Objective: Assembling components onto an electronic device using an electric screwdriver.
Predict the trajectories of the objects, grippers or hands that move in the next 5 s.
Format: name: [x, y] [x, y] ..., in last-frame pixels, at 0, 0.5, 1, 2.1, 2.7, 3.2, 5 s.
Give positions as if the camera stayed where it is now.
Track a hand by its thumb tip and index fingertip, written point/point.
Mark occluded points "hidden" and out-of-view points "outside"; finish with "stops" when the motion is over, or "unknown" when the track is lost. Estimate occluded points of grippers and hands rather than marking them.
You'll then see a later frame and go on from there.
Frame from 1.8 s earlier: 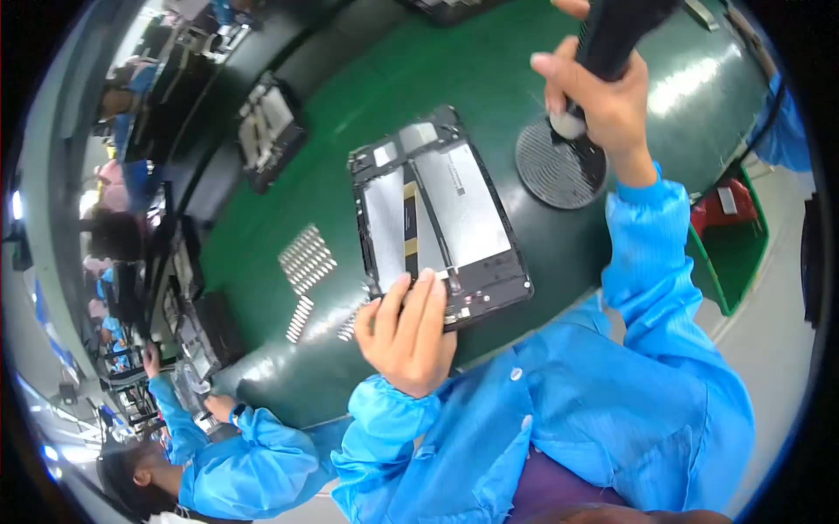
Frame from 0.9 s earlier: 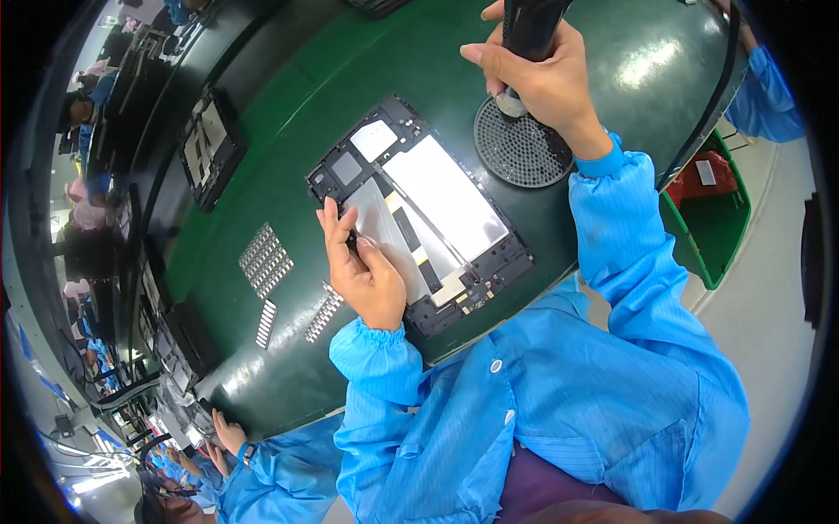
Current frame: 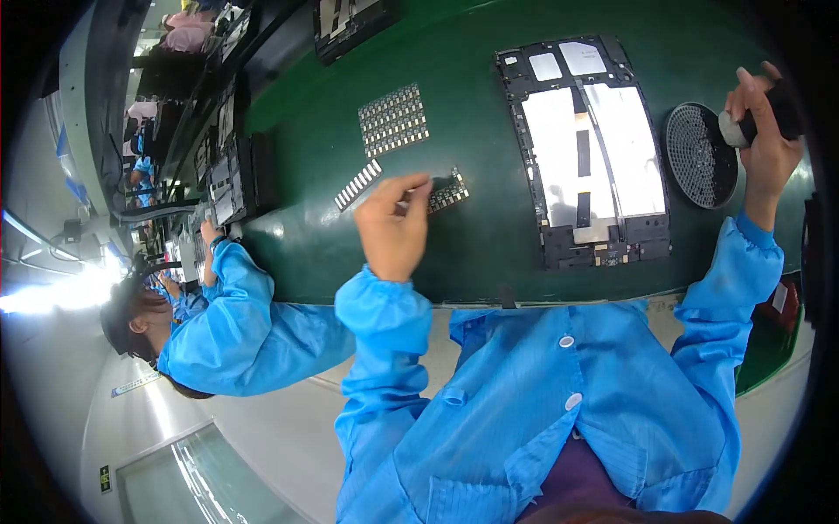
black electric screwdriver: [773, 115] hidden [745, 81] [545, 26] [529, 35] [490, 53] [635, 35]
strip of small circuit boards: [446, 196] [445, 203] [442, 176] hidden [424, 182] stops
left hand: [429, 188]/[423, 174] [470, 184]/[460, 167] [469, 164]/[462, 162] [531, 119]/[525, 113] [523, 120]/[521, 115] [519, 116]/[518, 114] [536, 126]/[526, 90]

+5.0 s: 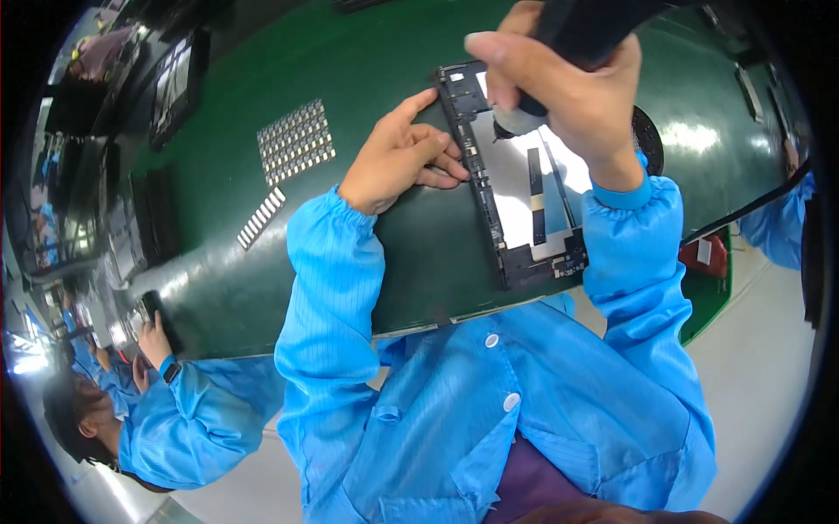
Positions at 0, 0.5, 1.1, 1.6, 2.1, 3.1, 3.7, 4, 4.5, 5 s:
black electric screwdriver: [579, 33] [516, 15] [492, 21] [716, 134] [741, 283] [558, 82] [531, 66] [598, 65] [661, 73] [666, 71]
open tablet chassis: [524, 181] [524, 181] [524, 181] [524, 181] [516, 166] [203, 49] [173, 80] stops
open tablet chassis: hidden hidden hidden hidden hidden [296, 6] [264, 3] [314, 68] [476, 155] [476, 155]
left hand: [449, 134]/[434, 99] [459, 142]/[436, 96] [461, 141]/[438, 95] [453, 200]/[439, 144] [506, 259]/[469, 211] [207, 92]/[176, 72] [223, 41]/[223, 17] [244, 113]/[232, 80] [417, 250]/[413, 223] [314, 233]/[300, 219]
right hand: [483, 42]/outside [422, 47]/[446, 5] [421, 72]/[439, 27] [677, 199]/[654, 122] [695, 347]/[671, 321] [476, 135]/[486, 97] [476, 122]/[483, 99] [514, 105]/[519, 54] [606, 78]/[605, 23] [599, 92]/[602, 33]

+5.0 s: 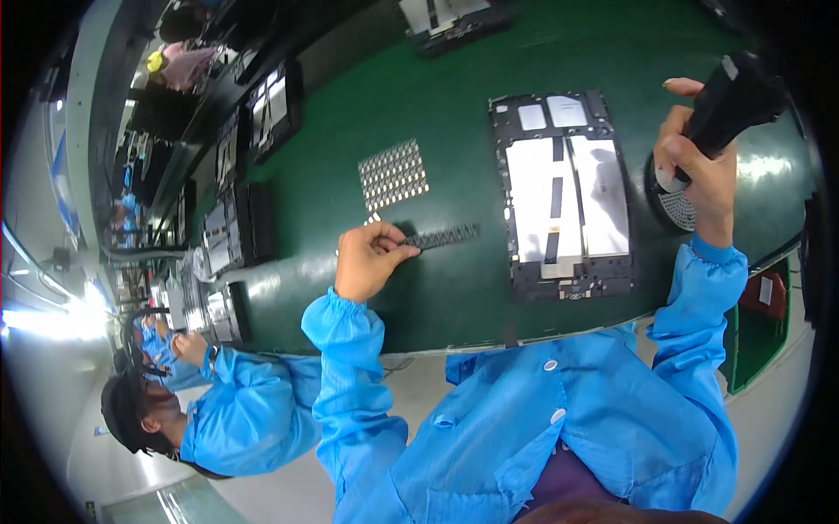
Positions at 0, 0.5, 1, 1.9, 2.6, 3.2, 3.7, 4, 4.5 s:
black electric screwdriver: [721, 111] [756, 129] [728, 111] [764, 126] [683, 94] [539, 73] [545, 82] [588, 62] [743, 109]
open tablet chassis: [564, 194] [564, 194] [571, 188] [583, 196] stops
strip of small circuit boards: [442, 237] [440, 221] [448, 205] stops
left hand: [412, 251]/[400, 237] [406, 240]/[393, 235] [574, 311]/[574, 306] [507, 197]/[504, 191] [529, 163]/[507, 150] [530, 161]/[521, 159] [529, 158]/[523, 156] [531, 160]/[522, 158] [513, 167]/[502, 164]
right hand: [665, 137]/[666, 77] [711, 117]/[727, 95] [687, 99]/[701, 86] [704, 110]/[713, 83] [615, 111]/[614, 36] [479, 107]/[487, 66] [484, 127]/[490, 89] [514, 103]/[521, 54] [697, 97]/[715, 76]

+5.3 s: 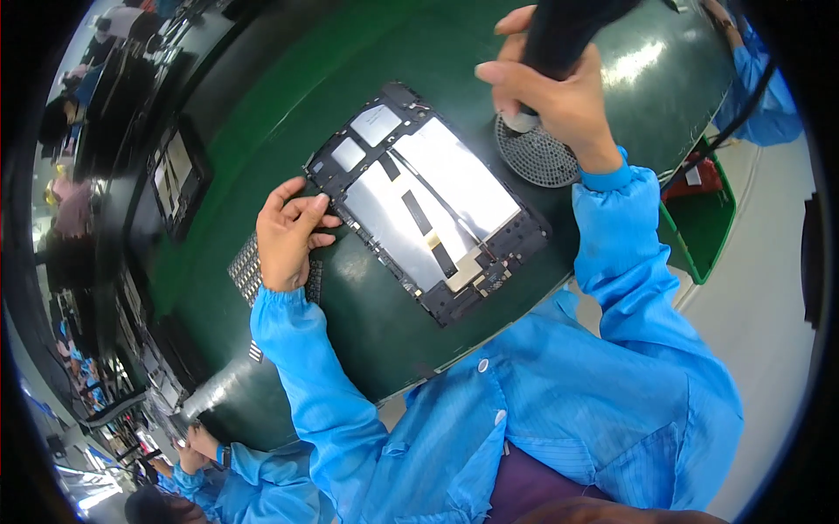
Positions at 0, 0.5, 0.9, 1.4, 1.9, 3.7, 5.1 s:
black electric screwdriver: [557, 39] [396, 73] [369, 106] [270, 150] [258, 148] [398, 122] [623, 49]
open tablet chassis: [426, 203] [426, 203] [426, 203] [426, 203] [426, 203] [154, 222] [127, 307]
open tablet chassis: hidden hidden hidden hidden hidden [196, 108] [435, 210]
left hand: [326, 199]/[311, 187] [413, 219]/[398, 199] [407, 218]/[397, 205] [362, 254]/[347, 262] [352, 250]/[338, 260] [169, 261]/[159, 251] [467, 320]/[471, 287]
right hand: [486, 70]/[504, 31] [337, 146]/[312, 67] [311, 189]/[291, 115] [261, 218]/[251, 164] [253, 212]/[241, 164] [356, 191]/[361, 131] [557, 57]/[579, 12]

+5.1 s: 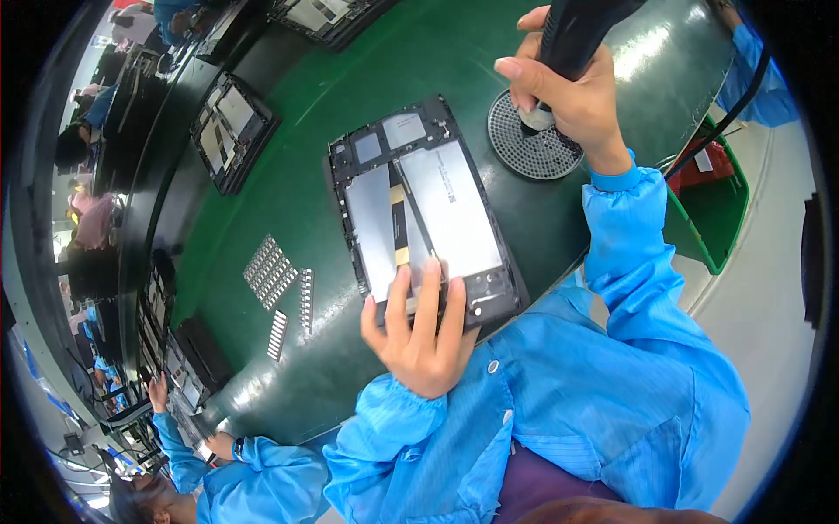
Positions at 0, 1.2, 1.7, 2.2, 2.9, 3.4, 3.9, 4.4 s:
black electric screwdriver: [573, 39] [578, 24] [544, 43] [533, 45] [312, 61] [263, 125] [269, 126] [274, 134]
open tablet chassis: [422, 216] [390, 178] [382, 203] stops
strip of small circuit boards: [305, 301] [305, 301] [334, 285] [362, 287] [352, 288] stops
left hand: [459, 317]/[457, 286] [470, 276]/[454, 239] [330, 315]/[316, 314] [352, 307]/[343, 304] [344, 191]/[343, 192] [351, 188]/[347, 189] [348, 187]/[341, 191] [345, 188]/[338, 193]
right hand: [506, 61]/[524, 11] [503, 63]/[508, 22] [483, 70]/[478, 21] [456, 95]/[449, 31] [287, 162]/[266, 104] [251, 193]/[237, 150] [256, 189]/[246, 150] [259, 195]/[254, 163]

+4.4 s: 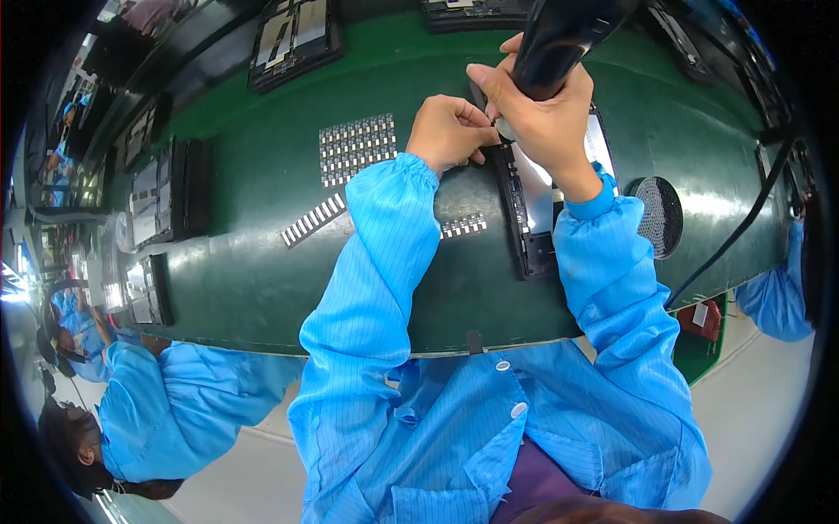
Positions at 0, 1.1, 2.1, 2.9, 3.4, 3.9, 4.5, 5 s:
black electric screwdriver: [553, 52] [712, 185] [604, 103] [585, 112] [699, 166] [712, 161] [598, 133] [580, 118]
open tablet chassis: [540, 183] [540, 183] [540, 183] [540, 183] [540, 183] [569, 86] [600, 16] [600, 16]
open tablet chassis: [472, 13] [472, 13] [472, 13] [472, 13] [472, 13] [472, 13] outside [334, 5]
left hand: [497, 136]/[485, 134] [500, 186]/[480, 111] [521, 157]/[507, 122] [516, 154]/[505, 127] [529, 203]/[528, 180] [529, 155]/[535, 131] [366, 48]/[382, 10] [298, 38]/[297, 15]
right hand: [475, 74]/[499, 47] [675, 175]/[694, 151] [525, 104]/[538, 69] [503, 132]/[523, 97] [658, 123]/[684, 106] [687, 159]/[682, 140] [581, 179]/[587, 136] [570, 175]/[579, 137]

